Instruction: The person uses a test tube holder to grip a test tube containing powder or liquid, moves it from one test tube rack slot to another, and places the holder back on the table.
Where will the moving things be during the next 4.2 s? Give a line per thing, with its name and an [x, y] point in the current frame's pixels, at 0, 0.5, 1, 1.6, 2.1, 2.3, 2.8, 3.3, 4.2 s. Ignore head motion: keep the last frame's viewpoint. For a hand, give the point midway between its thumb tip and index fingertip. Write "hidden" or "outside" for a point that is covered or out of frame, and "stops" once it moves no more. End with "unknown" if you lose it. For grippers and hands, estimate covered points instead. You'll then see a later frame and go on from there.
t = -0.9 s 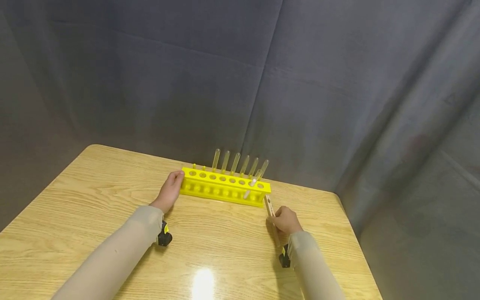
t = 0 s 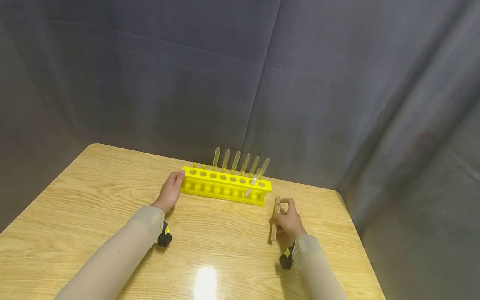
wooden test tube holder: [275, 218] [273, 214] [281, 206] [294, 199] [292, 200] [293, 198] [293, 194] [291, 189] [282, 182]
right hand: [276, 205] [276, 206] [277, 201] [285, 197] [286, 195] [287, 193] [286, 188] [285, 185] [279, 179]

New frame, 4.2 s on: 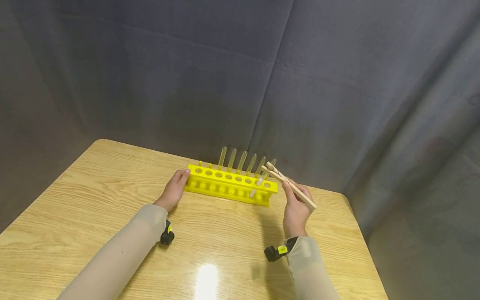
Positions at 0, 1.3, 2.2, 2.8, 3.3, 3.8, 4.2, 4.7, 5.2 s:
wooden test tube holder: [289, 184] [283, 189] [278, 192] [277, 192] [278, 193] [280, 192] [281, 190] [284, 186] [288, 184]
glass test tube with white powder: [259, 182] [259, 182] [259, 182] [258, 182] [259, 182] [260, 181] [261, 177] [264, 173] [266, 171]
right hand: [285, 180] [279, 185] [273, 188] [271, 188] [272, 188] [274, 186] [277, 184] [280, 181] [283, 179]

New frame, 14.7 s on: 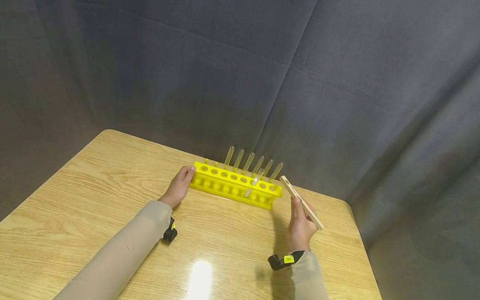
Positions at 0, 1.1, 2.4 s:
wooden test tube holder: [301, 202] [300, 218] [294, 220]
right hand: [297, 196] [295, 208] [292, 214]

